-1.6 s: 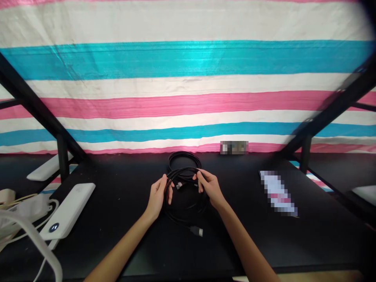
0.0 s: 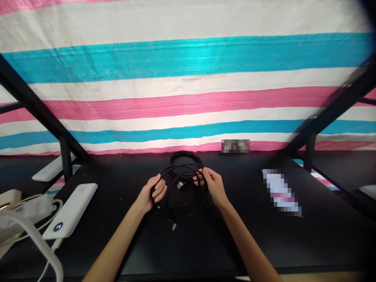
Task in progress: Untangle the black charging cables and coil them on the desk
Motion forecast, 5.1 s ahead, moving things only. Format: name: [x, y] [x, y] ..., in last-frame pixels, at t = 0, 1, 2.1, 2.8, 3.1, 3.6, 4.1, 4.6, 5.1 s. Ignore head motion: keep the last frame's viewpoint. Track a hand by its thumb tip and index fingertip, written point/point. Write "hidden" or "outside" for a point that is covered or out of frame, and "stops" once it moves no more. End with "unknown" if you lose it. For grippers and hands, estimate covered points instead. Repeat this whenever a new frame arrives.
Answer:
thick black cable: [183, 190] [186, 200] [185, 183] [185, 178] [182, 181] [178, 180] [175, 186] [171, 183] [171, 185]
left hand: [161, 175]/[155, 191] [175, 180]/[173, 195] [162, 173]/[156, 193] [158, 170]/[166, 174] [143, 169]/[146, 187] [125, 166]/[121, 190] [132, 165]/[140, 174] [123, 163]/[125, 167] [132, 165]/[137, 160]
right hand: [202, 167]/[198, 173] [191, 176]/[194, 177] [213, 164]/[206, 168] [220, 163]/[214, 165] [217, 163]/[211, 167] [218, 163]/[217, 159] [206, 170]/[206, 173] [207, 168]/[202, 176] [203, 169]/[198, 172]

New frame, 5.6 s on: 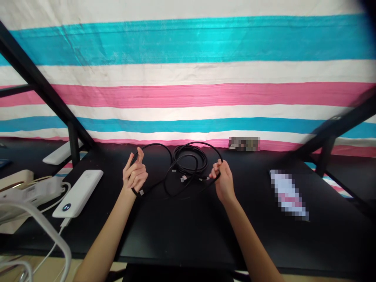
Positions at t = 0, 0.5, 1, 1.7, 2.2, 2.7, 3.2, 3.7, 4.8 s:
thick black cable: [175, 172] [176, 170] [179, 171] [178, 174] [179, 177] [180, 179] [215, 169] [172, 185] [140, 212]
left hand: [132, 155]/[138, 149] [124, 156]/[129, 148] [118, 159]/[123, 152] [103, 172]/[108, 163] [81, 163]/[96, 162] [28, 158]/[43, 158] [197, 155]/[212, 165] [145, 175]/[151, 173] unknown
right hand: [222, 160]/[218, 165] [234, 157]/[228, 163] [243, 159]/[236, 164] [257, 161]/[246, 166] [271, 150]/[266, 156] [325, 151]/[311, 161] [249, 147]/[239, 151] [224, 152]/[219, 148] [231, 150]/[236, 147]

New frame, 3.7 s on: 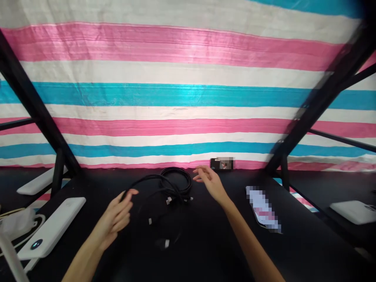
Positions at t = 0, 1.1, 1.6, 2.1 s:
thick black cable: [157, 208] [121, 245] stops
right hand: [199, 171]/[197, 169] [212, 170]/[215, 167] [212, 171]/[214, 160] [214, 170]/[218, 165]

